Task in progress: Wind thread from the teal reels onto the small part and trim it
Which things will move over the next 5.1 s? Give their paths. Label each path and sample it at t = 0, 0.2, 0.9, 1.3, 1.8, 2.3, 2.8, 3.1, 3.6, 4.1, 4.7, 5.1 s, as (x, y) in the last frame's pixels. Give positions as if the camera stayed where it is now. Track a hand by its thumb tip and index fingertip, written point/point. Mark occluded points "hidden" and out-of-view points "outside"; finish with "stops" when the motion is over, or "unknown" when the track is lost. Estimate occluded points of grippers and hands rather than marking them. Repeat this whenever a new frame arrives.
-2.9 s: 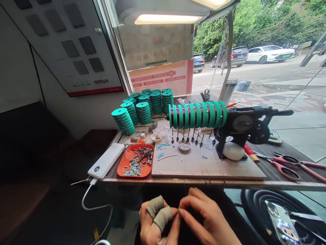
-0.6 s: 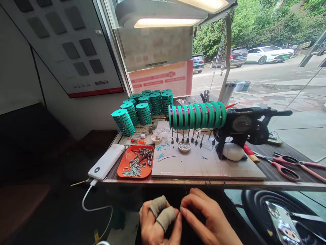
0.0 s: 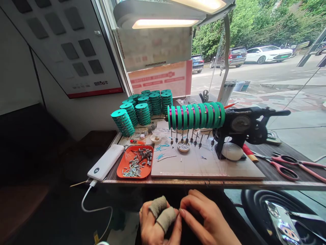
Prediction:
thin thread with small blue sleeve: (179, 210) (178, 210) (178, 211) (179, 214) (183, 213) (181, 222) (183, 218) (183, 219) (184, 227) (183, 221) (170, 199) (168, 198)
left hand: (176, 213)/(177, 213) (175, 213)/(176, 213) (174, 211)/(177, 214) (174, 213)/(177, 217) (179, 212)/(182, 218) (181, 223)/(179, 214) (181, 220)/(182, 219) (181, 221)/(181, 222) (182, 226)/(180, 229) (175, 224)/(178, 226) (141, 179)/(144, 178) (139, 172)/(142, 174)
right hand: (183, 209)/(183, 218) (183, 211)/(182, 217) (182, 210)/(184, 219) (183, 211)/(185, 221) (188, 211)/(190, 222) (184, 216)/(186, 227) (184, 214)/(186, 225) (186, 216)/(187, 226) (185, 223)/(190, 236) (186, 216)/(189, 225) (174, 198)/(177, 208) (171, 195)/(174, 204)

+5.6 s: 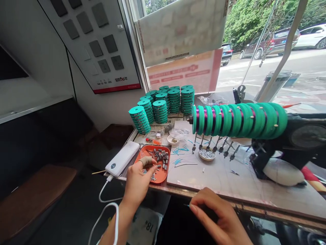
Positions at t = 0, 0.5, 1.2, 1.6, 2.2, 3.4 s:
thin thread with small blue sleeve: (187, 206) (187, 214) (187, 215) (189, 216) (189, 205) (190, 186)
left hand: (158, 167)/(157, 166) (183, 211)/(175, 197) (188, 217)/(180, 205) (189, 216)/(184, 217) (184, 204)/(182, 202) (181, 205)/(183, 185)
right hand: (193, 206)/(194, 213) (193, 214)/(191, 224) (191, 218)/(187, 227) (188, 217)/(187, 223) (193, 205)/(191, 211) (194, 185)/(192, 193)

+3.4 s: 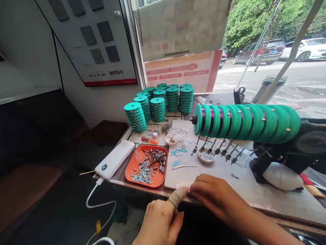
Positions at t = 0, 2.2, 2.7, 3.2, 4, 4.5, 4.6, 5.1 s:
thin thread with small blue sleeve: (189, 191) hidden hidden (215, 215) (210, 210) stops
right hand: (194, 191)/(191, 199) (249, 196)/(237, 201) (249, 197)/(238, 203) (223, 221)/(218, 228) (217, 217)/(219, 232) (211, 218)/(211, 227) (211, 216)/(212, 227) (215, 209)/(211, 214)

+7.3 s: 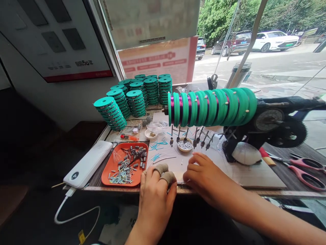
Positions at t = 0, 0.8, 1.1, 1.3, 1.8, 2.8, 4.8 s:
thin thread with small blue sleeve: hidden (183, 201) (184, 201) hidden hidden hidden outside
left hand: (171, 181)/(174, 178) (177, 200)/(175, 192) (181, 202)/(181, 197) (186, 204)/(186, 202) (185, 208)/(174, 185) (194, 217)/(193, 219) outside
right hand: (187, 178)/(187, 186) (191, 200)/(192, 214) (190, 201)/(189, 212) (188, 200)/(190, 212) (187, 207)/(185, 216) (194, 203)/(198, 220) outside

